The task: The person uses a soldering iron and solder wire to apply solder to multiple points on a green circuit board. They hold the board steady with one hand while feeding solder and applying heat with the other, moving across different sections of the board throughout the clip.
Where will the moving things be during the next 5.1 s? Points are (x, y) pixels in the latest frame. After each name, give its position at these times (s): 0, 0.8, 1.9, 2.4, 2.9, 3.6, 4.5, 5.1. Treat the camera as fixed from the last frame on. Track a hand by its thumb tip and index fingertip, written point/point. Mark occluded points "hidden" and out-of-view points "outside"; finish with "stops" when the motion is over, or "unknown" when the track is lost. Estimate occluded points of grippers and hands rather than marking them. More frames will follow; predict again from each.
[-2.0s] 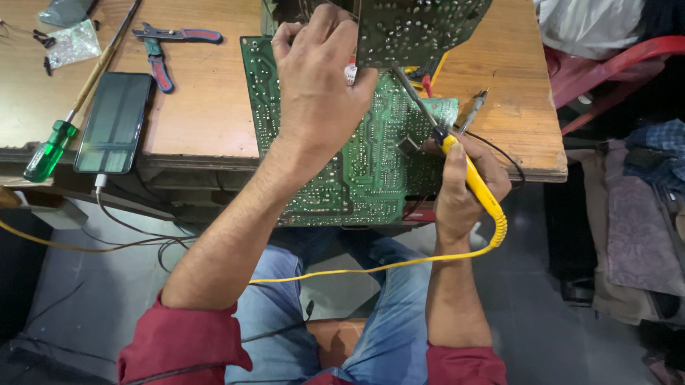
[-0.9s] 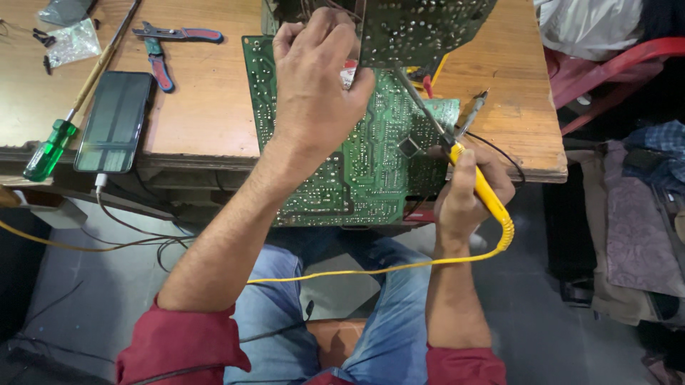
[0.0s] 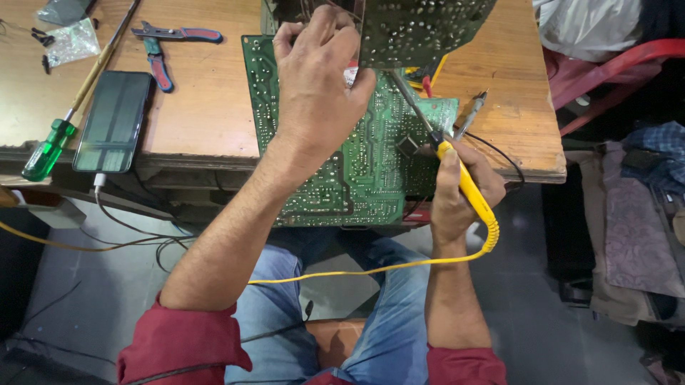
yellow soldering iron: (445, 150) (454, 145) (426, 153) (420, 148) (416, 141) (399, 144) (404, 148) (404, 151)
red and white solder wire spool: (350, 75) (356, 68) (334, 87) (335, 87) (336, 84) (330, 92) (294, 104) (270, 120)
left hand: (365, 70)/(354, 56) (372, 62)/(366, 31) (346, 82)/(339, 61) (350, 78)/(348, 53) (349, 76)/(349, 53) (342, 84)/(340, 68) (310, 90)/(308, 89) (264, 105)/(264, 99)
right hand: (452, 151)/(448, 142) (464, 148)/(458, 136) (434, 153)/(428, 148) (426, 149)/(423, 143) (422, 141)/(418, 135) (402, 144)/(401, 138) (408, 150)/(406, 145) (408, 152)/(404, 146)

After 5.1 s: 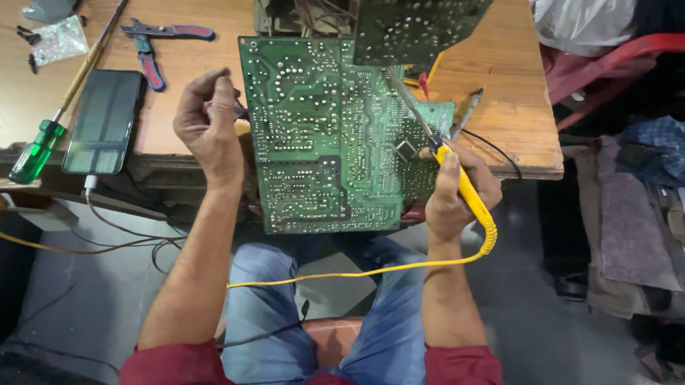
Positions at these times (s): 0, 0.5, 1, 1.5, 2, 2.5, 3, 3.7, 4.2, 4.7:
yellow soldering iron: (444, 155) (431, 154) (438, 169) (424, 168) (434, 171) (425, 169) (432, 172) (439, 164) (440, 163) (427, 182)
red and white solder wire spool: (230, 101) (210, 120) (205, 120) (165, 122) (324, 188) (366, 186) (334, 178) (253, 96) (261, 89) (264, 90)
large green circuit board: (342, 139) (318, 136) (310, 139) (295, 135) (305, 139) (319, 142) (322, 114) (297, 144) (294, 143) (291, 139)
left hand: (222, 76)/(223, 68) (230, 94)/(227, 88) (226, 99)/(225, 92) (185, 102)/(182, 97) (354, 188)/(360, 176) (393, 186)/(396, 170) (354, 171)/(353, 162) (279, 87)/(271, 82) (284, 84)/(273, 81) (289, 81)/(272, 80)
right hand: (452, 158)/(444, 147) (440, 155)/(433, 151) (452, 174)/(440, 164) (437, 177)/(430, 155) (414, 179)/(426, 163) (399, 170)/(413, 167) (410, 174)/(417, 170) (431, 172)/(451, 153) (431, 175)/(449, 154) (427, 189)/(436, 172)

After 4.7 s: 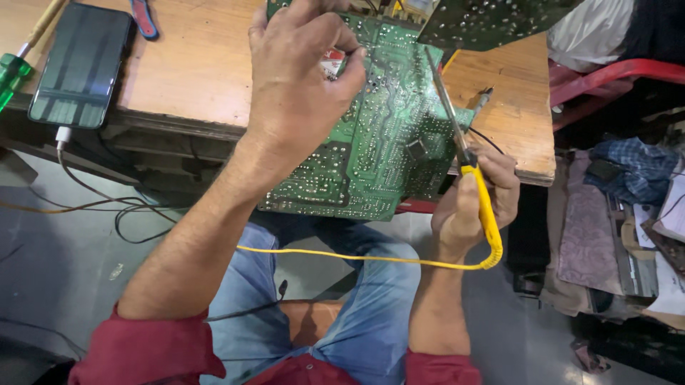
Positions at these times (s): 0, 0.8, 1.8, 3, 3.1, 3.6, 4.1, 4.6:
yellow soldering iron: (471, 172) (464, 156) (455, 148) (460, 148) (461, 148) (463, 145) (473, 136) (468, 136)
red and white solder wire spool: (334, 63) (337, 59) (343, 58) (343, 58) stops
left hand: (360, 57)/(346, 54) (354, 53)/(344, 53) (359, 50)/(349, 52) (359, 48)/(350, 48) (359, 50)/(350, 49) (363, 51)/(354, 47) (369, 49)/(357, 45) (367, 45)/(355, 47)
right hand: (470, 178)/(481, 163) (467, 156)/(473, 145) (453, 147)/(463, 138) (459, 145)/(468, 134) (459, 146)/(470, 133) (462, 143)/(474, 127) (477, 140)/(485, 122) (468, 142)/(477, 119)

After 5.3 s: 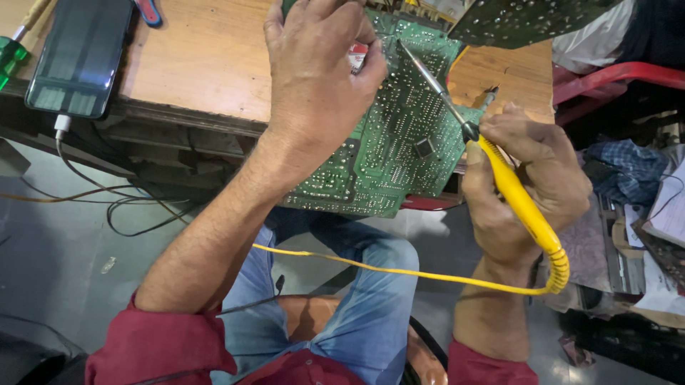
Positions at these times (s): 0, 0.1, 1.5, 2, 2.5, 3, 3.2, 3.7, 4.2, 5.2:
yellow soldering iron: (478, 142) (479, 141) (485, 145) (483, 143) (485, 147) (482, 145) (482, 142) (479, 143) (506, 161) (469, 201)
red and white solder wire spool: (356, 57) (357, 57) (360, 56) (364, 57) (366, 59) (361, 59) (359, 61) (361, 61) (359, 66) (360, 81)
left hand: (370, 47)/(364, 42) (375, 45)/(363, 44) (380, 46)/(367, 48) (384, 46)/(371, 48) (384, 48)/(371, 50) (381, 46)/(368, 48) (378, 48)/(365, 52) (374, 50)/(366, 51) (379, 56)/(365, 59) (381, 75)/(366, 77)
right hand: (476, 145)/(489, 126) (476, 145)/(489, 126) (485, 149)/(498, 131) (485, 149)/(496, 129) (485, 152)/(497, 135) (481, 150)/(493, 131) (481, 146)/(493, 129) (476, 148)/(490, 134) (512, 163)/(523, 147) (471, 204)/(479, 186)

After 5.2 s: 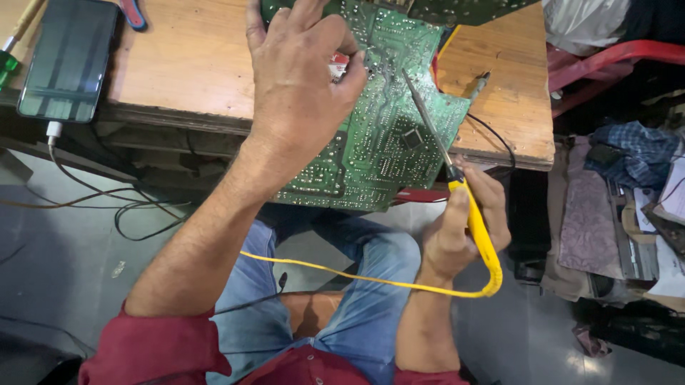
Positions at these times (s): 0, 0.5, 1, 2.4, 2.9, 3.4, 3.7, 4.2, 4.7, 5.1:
yellow soldering iron: (459, 186) (477, 179) (458, 181) (451, 155) (448, 156) (446, 155) stops
right hand: (461, 189)/(469, 171) (482, 180)/(487, 165) (465, 181)/(468, 167) (452, 154)/(463, 145) (447, 154)/(461, 147) (446, 154)/(460, 142) (446, 153)/(460, 142) (448, 154)/(463, 144) (443, 150)/(458, 138) (444, 151)/(459, 139)

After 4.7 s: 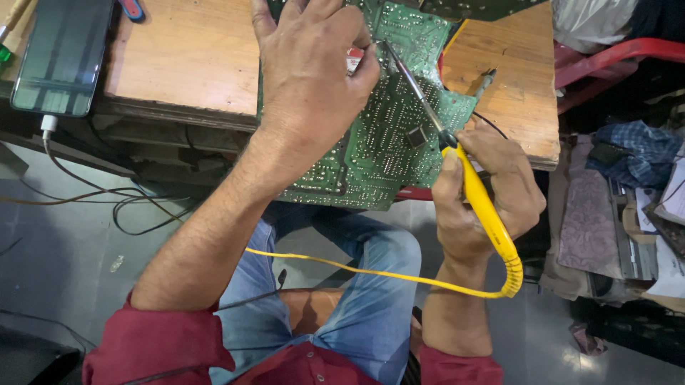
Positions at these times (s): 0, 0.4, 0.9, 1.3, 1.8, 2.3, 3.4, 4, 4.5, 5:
yellow soldering iron: (453, 152) (454, 151) (453, 150) (453, 153) (453, 149) (450, 151) (454, 149) (476, 161) (490, 193) (472, 176)
left hand: (364, 52)/(355, 52) (365, 54)/(354, 52) (363, 53)/(352, 49) (362, 52)/(351, 48) (362, 52)/(353, 49) (361, 53)/(352, 50) (359, 51)/(350, 49) (356, 59)/(347, 54) (356, 64)/(349, 65) (359, 65)/(355, 61)
right hand: (451, 150)/(467, 138) (452, 151)/(468, 138) (451, 150)/(467, 138) (451, 149)/(466, 140) (453, 148)/(469, 135) (445, 148)/(462, 137) (452, 149)/(468, 134) (472, 158)/(492, 139) (493, 191)/(500, 177) (470, 179)/(487, 162)

